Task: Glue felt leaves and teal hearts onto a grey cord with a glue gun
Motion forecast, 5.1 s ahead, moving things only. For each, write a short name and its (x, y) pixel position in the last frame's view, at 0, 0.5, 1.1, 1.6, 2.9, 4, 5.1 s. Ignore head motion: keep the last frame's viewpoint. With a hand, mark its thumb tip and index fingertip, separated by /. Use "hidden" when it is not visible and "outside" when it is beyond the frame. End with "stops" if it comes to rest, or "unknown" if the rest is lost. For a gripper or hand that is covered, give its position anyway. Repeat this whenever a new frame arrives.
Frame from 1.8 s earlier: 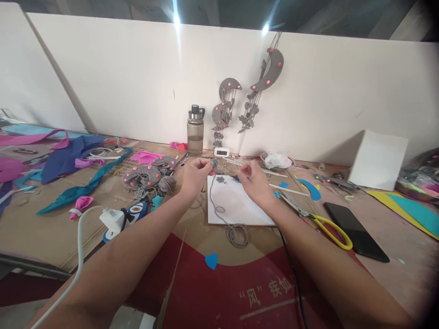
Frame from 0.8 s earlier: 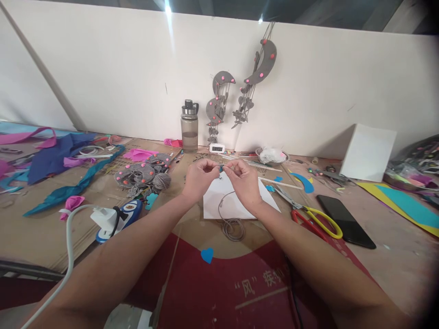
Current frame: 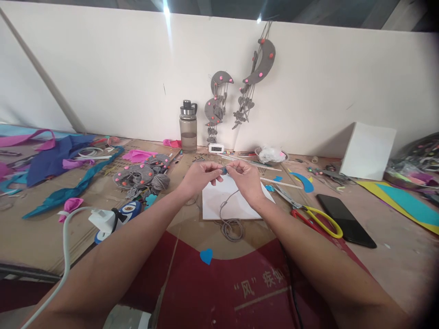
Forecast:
blue hot glue gun: (253, 177) (253, 177) (253, 177) (253, 177) (249, 175) hidden (229, 164)
small grey-teal felt piece: (224, 171) (222, 173) (220, 170) (213, 165) hidden hidden hidden
small grey-teal felt piece: hidden hidden hidden hidden (216, 176) (202, 161) (201, 159)
left hand: (224, 171)/(225, 171) (221, 176)/(222, 177) (220, 169)/(219, 172) (210, 164)/(209, 166) (217, 176)/(214, 178) (202, 160)/(198, 163) (203, 158)/(198, 162)
right hand: (228, 167)/(227, 169) (225, 173)/(223, 174) (225, 171)/(224, 173) (225, 171)/(223, 174) (247, 183)/(253, 187) unknown

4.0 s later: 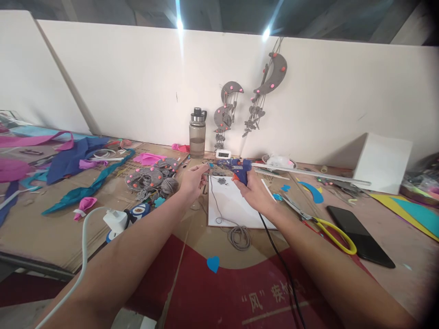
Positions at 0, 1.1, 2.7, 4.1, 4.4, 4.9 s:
blue hot glue gun: hidden (238, 171) hidden (263, 185) stops
small grey-teal felt piece: (211, 166) (210, 165) (214, 166) (230, 175) (230, 177) (232, 181)
left hand: (211, 166)/(207, 168) (212, 164)/(207, 168) (213, 167)/(211, 169) (228, 176)/(226, 178) (230, 177)/(228, 179) (231, 183)/(232, 184)

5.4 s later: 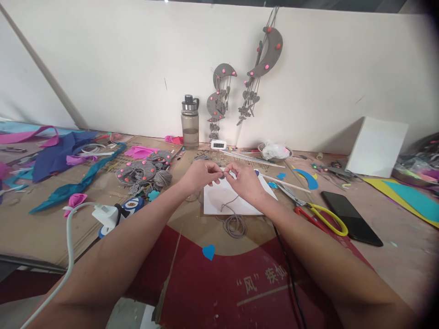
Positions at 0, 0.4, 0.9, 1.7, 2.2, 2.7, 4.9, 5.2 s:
blue hot glue gun: (257, 173) (257, 173) (252, 174) (248, 174) (247, 158) (234, 155) (247, 166) (246, 172)
small grey-teal felt piece: (224, 172) (218, 167) (200, 156) hidden hidden hidden hidden hidden
small grey-teal felt piece: hidden hidden hidden hidden (213, 170) (204, 158) (205, 156) (209, 157)
left hand: (224, 175)/(223, 178) (215, 166)/(214, 168) (199, 156)/(198, 157) (213, 167)/(210, 169) (213, 168)/(210, 170) (204, 155)/(201, 159) (203, 156)/(202, 159) (207, 157)/(207, 159)
right hand: (228, 173)/(226, 175) (226, 169)/(223, 172) (228, 164)/(224, 171) (246, 181)/(252, 181) (247, 166)/(247, 167) (230, 168)/(231, 158) (247, 172)/(251, 175) (247, 169)/(253, 168)

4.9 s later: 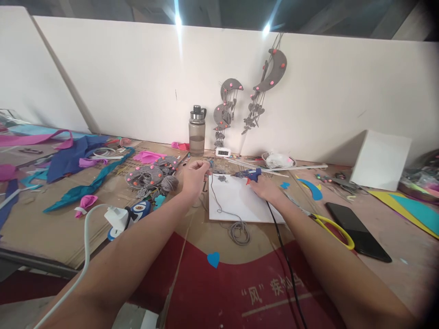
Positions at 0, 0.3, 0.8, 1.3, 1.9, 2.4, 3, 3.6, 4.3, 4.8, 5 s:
blue hot glue gun: (252, 175) (251, 180) (261, 182) (261, 182) (261, 182) (261, 182) (261, 182) (256, 182) (252, 182) (249, 171) (247, 165)
small grey-teal felt piece: (212, 164) (215, 165) (226, 171) (229, 174) (231, 175) (231, 178) (223, 173) (209, 165) hidden hidden hidden
left hand: (210, 163)/(208, 166) (214, 164)/(213, 167) (221, 171)/(221, 173) (225, 175)/(225, 177) (231, 175)/(230, 177) (228, 181)/(232, 184) (220, 172)/(221, 173) (208, 165)/(207, 167) (221, 172)/(218, 174) (223, 178)/(220, 179) (218, 171)/(215, 173)
right hand: (251, 180)/(255, 183) (252, 177)/(257, 176) (229, 177)/(233, 171) (234, 173)/(235, 176) (235, 173)/(234, 176) (234, 179)/(232, 181) (231, 178)/(228, 179) (232, 176)/(227, 184) (250, 187)/(258, 186) unknown

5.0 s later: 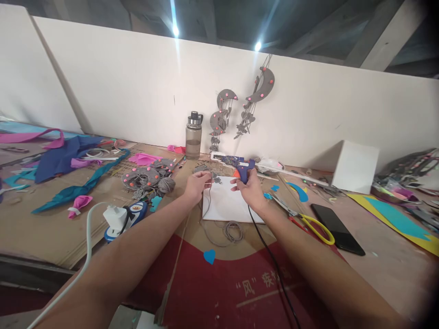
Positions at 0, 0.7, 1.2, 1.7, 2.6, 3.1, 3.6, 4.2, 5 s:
blue hot glue gun: (241, 168) (234, 173) (231, 175) (231, 176) (239, 171) (245, 180) (253, 185) stops
small grey-teal felt piece: (213, 175) (210, 169) (210, 170) (210, 170) (206, 168) (210, 168) (220, 174) stops
left hand: (214, 174)/(211, 175) (208, 169)/(208, 171) (210, 169)/(209, 171) (211, 169)/(207, 171) (208, 167)/(204, 170) (211, 168)/(207, 169) (217, 173)/(219, 174) (220, 174)/(221, 173) (221, 173)/(220, 175)
right hand: (236, 179)/(241, 169) (231, 180)/(233, 171) (229, 183)/(230, 176) (229, 184)/(229, 177) (236, 179)/(234, 176) (243, 185)/(248, 189) (223, 176)/(229, 173) (225, 175)/(225, 178) (223, 175)/(226, 183)

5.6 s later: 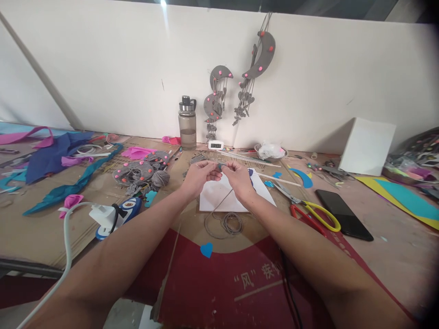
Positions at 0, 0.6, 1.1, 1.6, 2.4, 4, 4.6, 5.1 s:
blue hot glue gun: (250, 175) (250, 175) (250, 175) (250, 175) (250, 175) (241, 153) (238, 157) hidden
small grey-teal felt piece: (219, 167) (216, 166) (219, 168) (212, 164) (201, 157) hidden hidden hidden
small grey-teal felt piece: hidden hidden hidden hidden hidden (208, 167) (201, 161) (198, 159)
left hand: (220, 165)/(219, 167) (217, 164)/(214, 166) (219, 165)/(218, 168) (211, 162)/(209, 165) (201, 157)/(200, 159) (208, 168)/(205, 170) (202, 163)/(198, 166) (199, 160)/(195, 163)
right hand: (222, 166)/(223, 170) (219, 170)/(219, 169) (223, 167)/(223, 171) (221, 167)/(219, 171) (237, 218)/(233, 219) (238, 163)/(240, 161) (231, 169)/(235, 160) unknown

